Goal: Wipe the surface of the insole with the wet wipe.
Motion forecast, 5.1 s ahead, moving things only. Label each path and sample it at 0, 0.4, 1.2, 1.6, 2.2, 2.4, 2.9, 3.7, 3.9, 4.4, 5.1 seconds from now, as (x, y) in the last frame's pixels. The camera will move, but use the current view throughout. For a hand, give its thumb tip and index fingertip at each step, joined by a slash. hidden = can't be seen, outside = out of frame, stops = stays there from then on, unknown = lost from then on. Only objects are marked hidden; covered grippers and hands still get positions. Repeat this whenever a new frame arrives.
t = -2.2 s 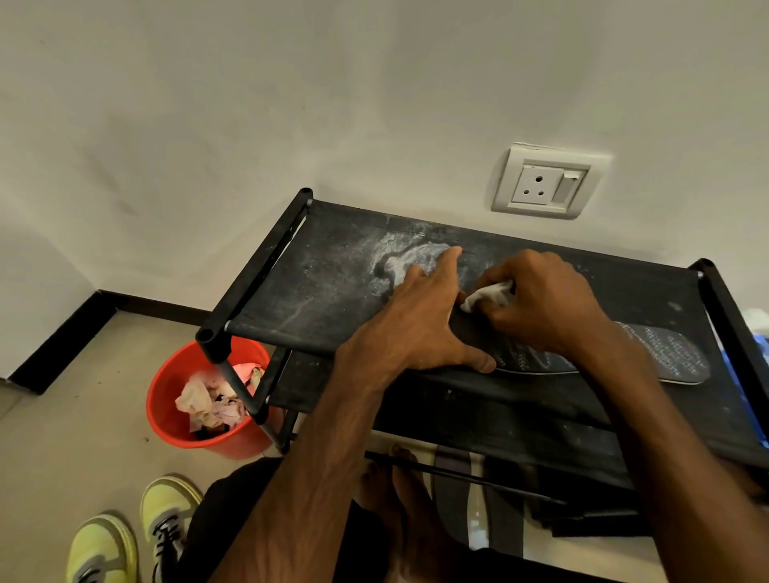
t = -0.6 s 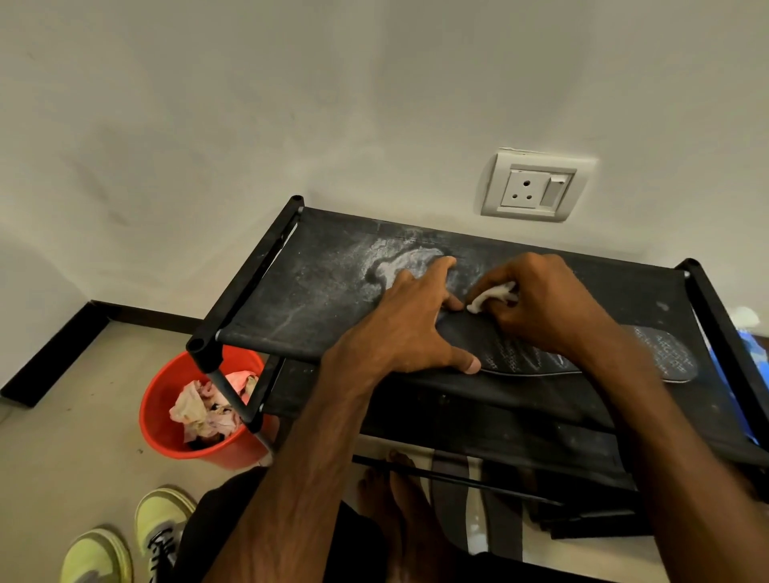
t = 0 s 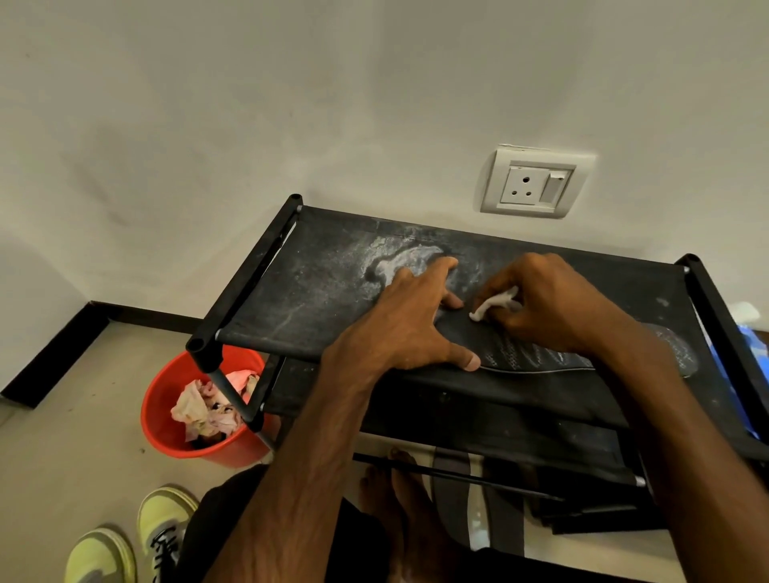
white wet wipe: (495, 303) (500, 303) (506, 342) (507, 327) (490, 324) (507, 292) (534, 287) (540, 300) (540, 296) (513, 292) (513, 311)
left hand: (479, 363)/(454, 260) (479, 364)/(454, 260) (477, 366)/(451, 268) (477, 364)/(452, 270) (477, 365)/(453, 272) (478, 364)/(453, 272) (494, 367)/(478, 281) (503, 374)/(485, 297) (503, 374)/(483, 295) (502, 375)/(469, 263) (503, 372)/(475, 274)
right hand: (490, 313)/(466, 309) (490, 314)/(473, 306) (489, 362)/(484, 354) (487, 344)/(484, 339) (474, 336)/(465, 327) (489, 300)/(482, 291) (521, 291)/(516, 278) (530, 303)/(525, 289) (522, 296)/(519, 286) (505, 309)/(482, 295) (506, 326)/(482, 316)

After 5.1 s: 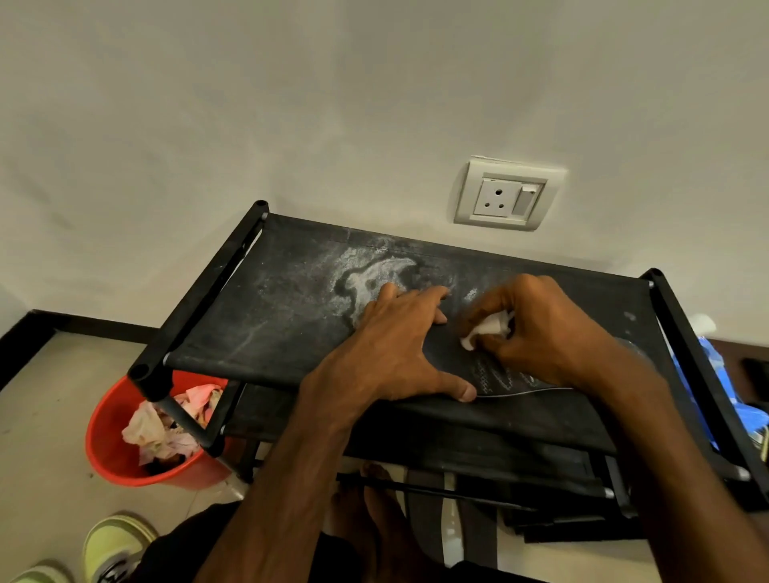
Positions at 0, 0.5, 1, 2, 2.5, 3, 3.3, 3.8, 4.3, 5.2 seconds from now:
white wet wipe: (487, 328) (483, 329) (490, 341) (494, 324) (504, 373) (488, 315) (516, 299) (519, 309) (494, 337) (502, 346)
right hand: (479, 343)/(455, 333) (470, 344)/(451, 335) (477, 356)/(458, 351) (482, 336)/(466, 323) (486, 398)/(473, 389) (473, 322)/(465, 314) (495, 304)/(491, 293) (501, 314)/(495, 306) (480, 351)/(465, 344) (486, 365)/(475, 358)

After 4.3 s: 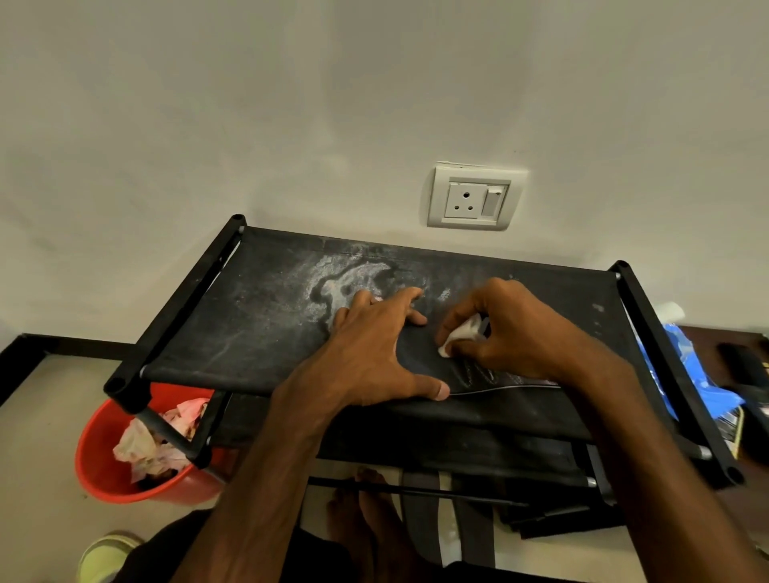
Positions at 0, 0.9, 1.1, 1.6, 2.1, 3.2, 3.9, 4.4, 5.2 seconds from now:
white wet wipe: (463, 334) (470, 342) (484, 361) (461, 348) (460, 350) (491, 337) (477, 317) (485, 336) (483, 320)
left hand: (450, 390)/(423, 286) (449, 392)/(422, 290) (450, 392)/(423, 292) (450, 395)/(422, 291) (450, 393)/(422, 287) (468, 389)/(444, 308) stops
right hand: (451, 348)/(436, 342) (456, 361)/(445, 356) (468, 384)/(460, 378) (448, 368)/(436, 365) (449, 369)/(434, 366) (473, 353)/(465, 347) (458, 322)/(453, 320) (465, 348)/(459, 344) (465, 326)/(459, 323)

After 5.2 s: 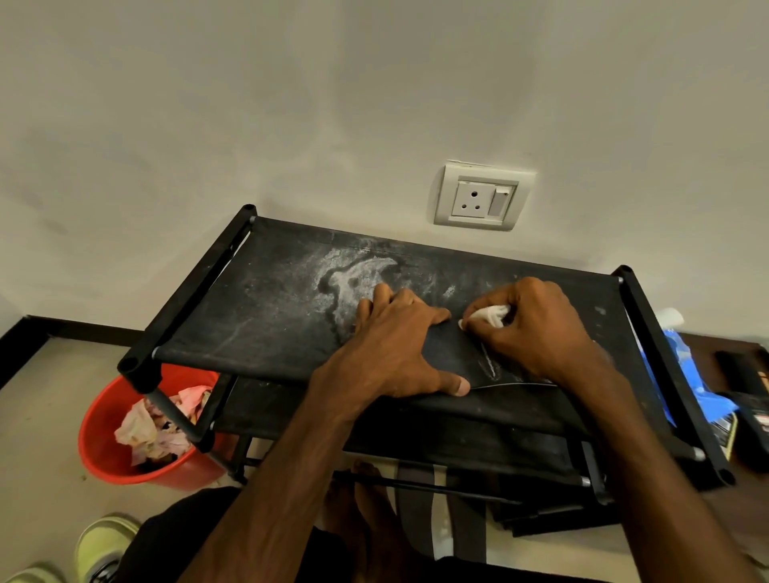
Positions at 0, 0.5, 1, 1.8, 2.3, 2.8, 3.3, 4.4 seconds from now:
white wet wipe: (487, 316) (490, 311) (475, 319) (510, 309) (487, 310) (497, 349) (493, 354) (503, 341)
right hand: (469, 321)/(463, 318) (471, 314)/(467, 312) (457, 325)/(450, 320) (487, 307)/(488, 304) (465, 314)/(464, 310) (478, 366)/(467, 360) (474, 371)/(462, 366) (485, 354)/(473, 347)

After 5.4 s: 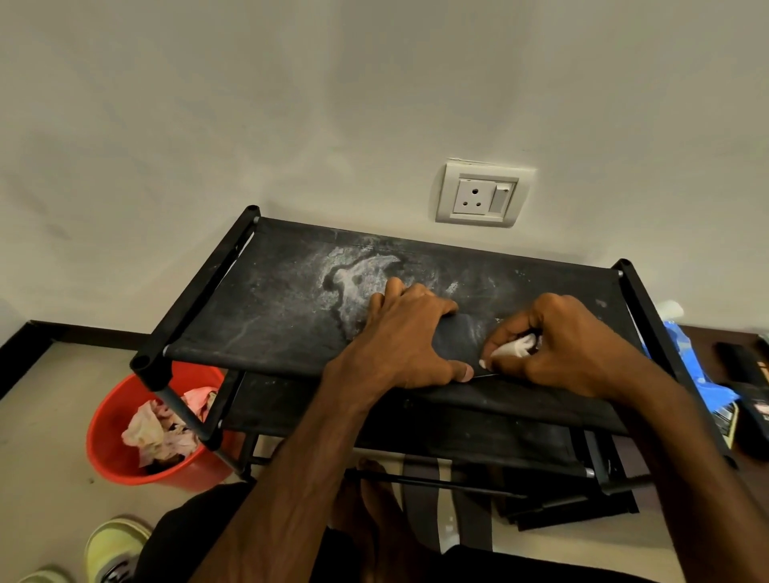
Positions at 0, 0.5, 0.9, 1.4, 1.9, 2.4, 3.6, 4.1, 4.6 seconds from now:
white wet wipe: (512, 349) (505, 342) (496, 309) (497, 311) (496, 310) (497, 307) (475, 317) (523, 305) (495, 313)
left hand: (477, 370)/(459, 298) (475, 370)/(458, 299) (475, 369)/(459, 299) (474, 370)/(460, 301) (475, 371)/(463, 302) (474, 371)/(450, 279) (475, 370)/(452, 285) (458, 362)/(444, 288) (471, 364)/(455, 300)
right hand: (493, 365)/(482, 361) (486, 356)/(474, 354) (475, 313)/(471, 311) (477, 315)/(472, 314) (478, 312)/(471, 310) (483, 309)/(476, 310) (458, 323)/(446, 316) (500, 305)/(500, 300) (474, 317)/(470, 312)

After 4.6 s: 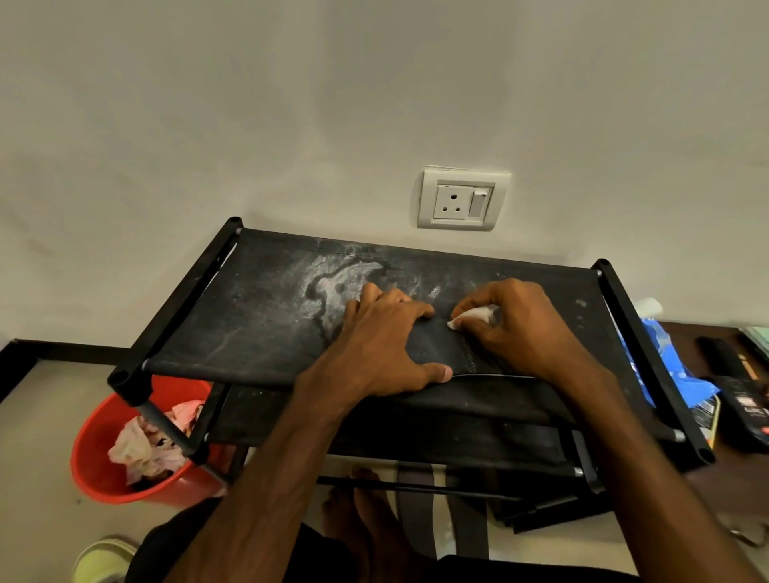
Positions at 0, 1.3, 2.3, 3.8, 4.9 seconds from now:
white wet wipe: (475, 316) (498, 352) (481, 325) (484, 317) (495, 310)
left hand: (452, 368)/(435, 304) (458, 369)/(440, 310) (459, 371)/(441, 310) (471, 371)/(459, 312) (470, 373)/(460, 312)
right hand: (454, 320)/(451, 316) (478, 361)/(476, 361) (466, 329)/(460, 329) (472, 322)/(467, 319) (476, 317)/(472, 313)

